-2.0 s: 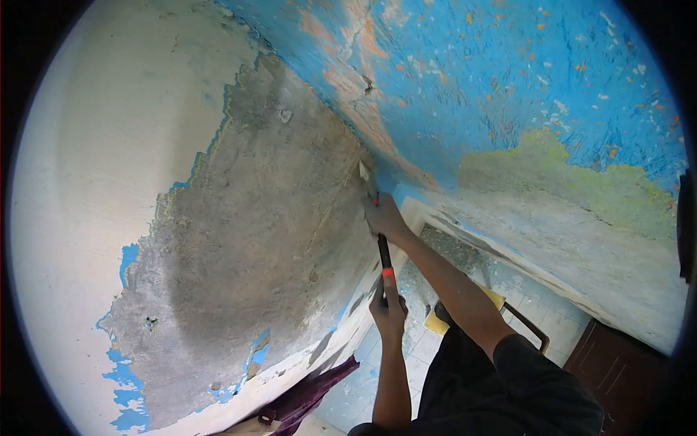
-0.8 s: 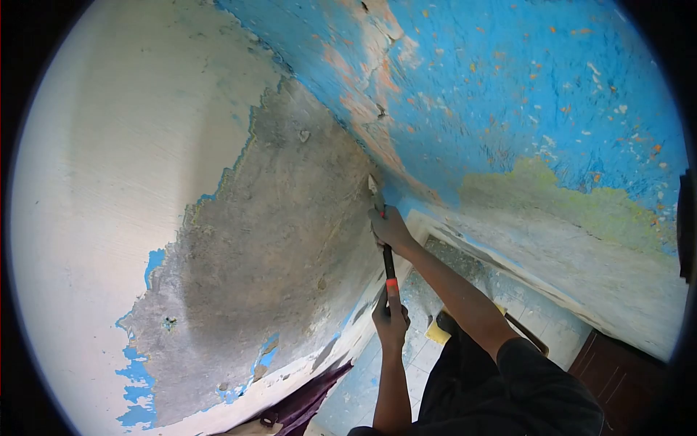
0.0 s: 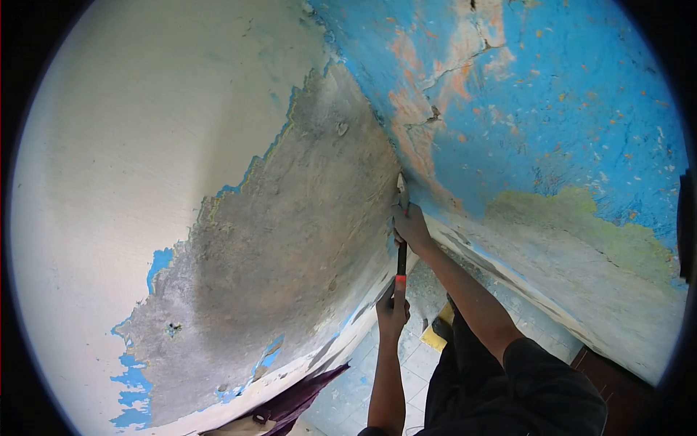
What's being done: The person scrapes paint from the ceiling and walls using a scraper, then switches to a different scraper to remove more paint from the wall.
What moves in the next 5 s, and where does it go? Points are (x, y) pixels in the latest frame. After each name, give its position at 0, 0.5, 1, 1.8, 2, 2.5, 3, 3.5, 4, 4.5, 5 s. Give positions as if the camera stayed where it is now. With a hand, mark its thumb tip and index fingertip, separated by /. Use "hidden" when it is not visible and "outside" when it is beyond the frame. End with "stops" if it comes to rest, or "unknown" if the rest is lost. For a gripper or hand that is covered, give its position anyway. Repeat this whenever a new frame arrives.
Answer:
scraper with red and black handle: (403, 242) (402, 241) (357, 277) (354, 302) (366, 309) (369, 294) (394, 268) (392, 259) (389, 269) (387, 268) (399, 254)
left hand: (400, 287)/(404, 284) (399, 287)/(399, 282) (411, 306)/(415, 323) (403, 327)/(407, 336) (398, 349)/(399, 359) (376, 350)/(362, 331) (407, 325)/(392, 308) (398, 314)/(386, 303) (393, 326)/(381, 314) (396, 324)/(385, 311) (407, 307)/(397, 295)
right hand: (393, 208)/(396, 215) (392, 207)/(396, 217) (332, 247)/(330, 258) (336, 305)/(351, 320) (360, 295)/(365, 320) (378, 262)/(363, 284) (395, 237)/(388, 263) (395, 231)/(384, 255) (390, 240)/(378, 265) (390, 239)/(381, 263) (399, 221)/(391, 245)

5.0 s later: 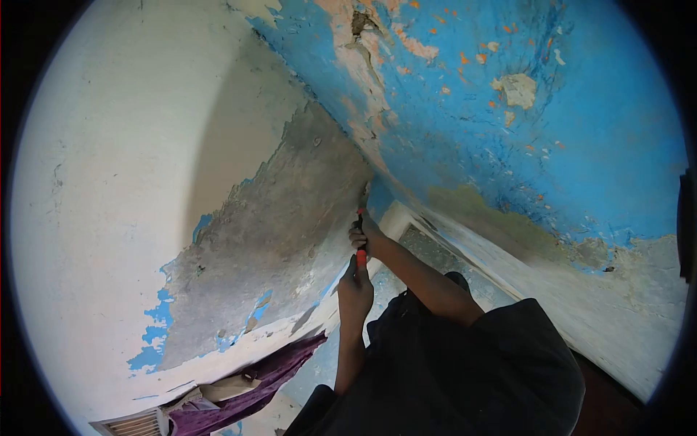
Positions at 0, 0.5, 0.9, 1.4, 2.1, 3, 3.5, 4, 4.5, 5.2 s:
scraper with red and black handle: (360, 229) (365, 225) (365, 222) (341, 240) (323, 243) (313, 236) (326, 236) (324, 224) (290, 195) (304, 209)
left hand: (361, 266)/(356, 259) (369, 262)/(360, 252) (371, 261)/(362, 249) (376, 280)/(379, 291) (381, 265)/(387, 266) (375, 259)/(381, 264) (380, 264)/(386, 272) (379, 242)/(385, 252) (353, 226)/(361, 235) (357, 235)/(365, 244)
right hand: (365, 204)/(357, 223) (366, 199)/(361, 219) (365, 201)/(361, 219) (327, 226)/(333, 244) (288, 239)/(302, 244) (267, 232)/(287, 237) (287, 224)/(312, 238) (293, 219)/(301, 216) (251, 189)/(263, 178) (272, 196)/(280, 188)

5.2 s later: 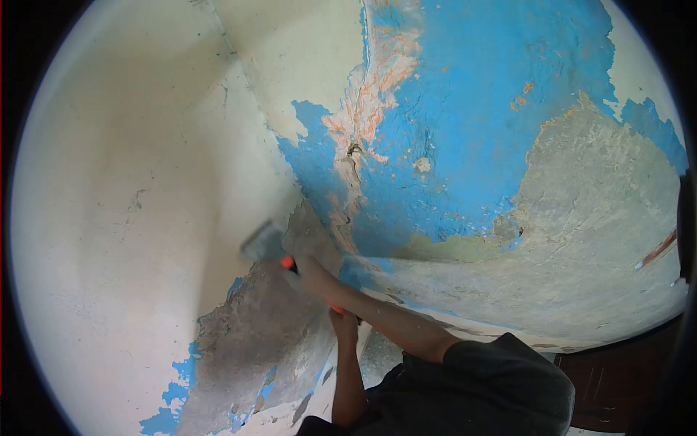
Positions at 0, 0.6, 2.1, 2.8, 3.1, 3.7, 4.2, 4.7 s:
scraper with red and black handle: (305, 280) (308, 297) (329, 271) (335, 267) (332, 262) (339, 272) (332, 250) (343, 268)
left hand: (347, 296)/(354, 303) (344, 305)/(347, 316) (314, 246)/(318, 263) (322, 243)/(325, 258) (321, 240)/(322, 257) (327, 241)/(329, 253) (325, 223)/(327, 235) (334, 241)/(336, 254)
right hand: (283, 269)/(287, 263) (356, 290)/(346, 294) (369, 280)/(372, 299) (377, 280)/(381, 300) (371, 281)/(374, 301) (374, 285)/(376, 304) (369, 269)/(371, 291) (380, 280)/(382, 301)

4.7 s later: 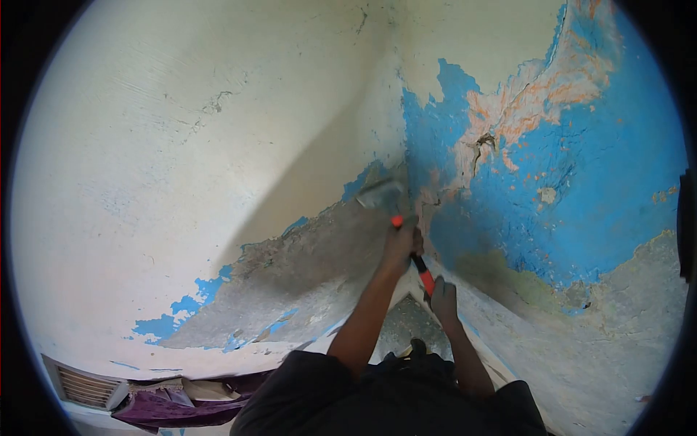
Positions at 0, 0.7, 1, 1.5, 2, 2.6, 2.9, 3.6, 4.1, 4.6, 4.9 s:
scraper with red and black handle: (411, 247) (411, 249) (411, 250) (408, 243) (409, 242) (394, 246) (391, 258) (390, 256) (384, 262) stops
left hand: (416, 218)/(412, 232) (419, 220)/(412, 232) (417, 223)/(411, 237) (414, 212)/(406, 228) (412, 212)/(406, 228) (397, 219)/(388, 238) (395, 226)/(385, 244) (394, 228)/(383, 245) (390, 235)/(380, 251) (390, 231)/(378, 247) (385, 235)/(372, 251)
right hand: (437, 274)/(429, 295) (439, 277)/(431, 298) (436, 285)/(429, 304) (438, 274)/(432, 293) (443, 266)/(440, 282) (431, 269)/(424, 287) (426, 280)/(425, 298) (428, 280)/(424, 298) (423, 286)/(417, 302) (422, 279)/(419, 297) (416, 281)/(412, 299)

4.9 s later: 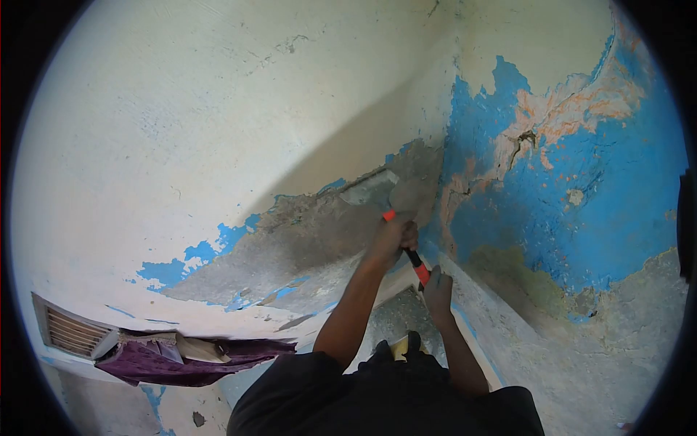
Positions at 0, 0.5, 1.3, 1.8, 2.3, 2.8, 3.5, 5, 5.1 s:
scraper with red and black handle: (404, 240) (401, 242) (402, 246) (392, 242) (389, 250) (391, 240) (396, 237) (418, 208) (417, 239)
left hand: (416, 212)/(401, 226) (414, 213)/(398, 228) (411, 219)/(397, 234) (403, 217)/(388, 231) (400, 225)/(383, 241) (404, 216)/(387, 230) (409, 214)/(390, 228) (436, 179)/(423, 194) (431, 209)/(419, 223)
right hand: (434, 266)/(426, 284) (431, 270)/(422, 289) (433, 271)/(423, 291) (423, 272)/(416, 290) (422, 276)/(415, 295) (422, 270)/(413, 291) (424, 265)/(416, 288) (441, 245)/(426, 263) (434, 267)/(427, 283)

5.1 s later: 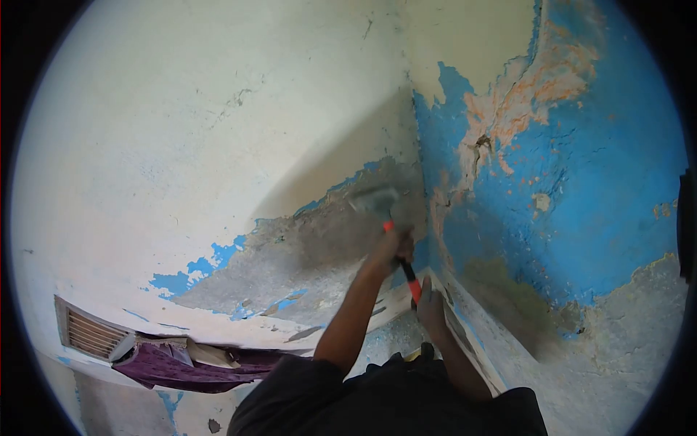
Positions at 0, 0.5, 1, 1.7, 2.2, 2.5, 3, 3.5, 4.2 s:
scraper with red and black handle: (401, 253) (407, 259) (406, 234) (394, 239) (385, 237) (387, 236) (383, 236) (389, 233) (382, 249)
left hand: (410, 224)/(398, 238) (420, 230)/(407, 242) (422, 202)/(410, 216) (391, 229)/(407, 229) (380, 223)/(398, 223) (385, 220)/(401, 219) (383, 219)/(398, 220) (391, 213)/(402, 219) (383, 229)/(388, 241)
right hand: (421, 280)/(418, 296) (409, 297)/(416, 307) (400, 289)/(404, 299) (398, 291)/(376, 311) (382, 286)/(362, 306) (383, 281)/(359, 299) (378, 279)/(354, 302) (387, 274)/(363, 289) (382, 284)/(362, 309)

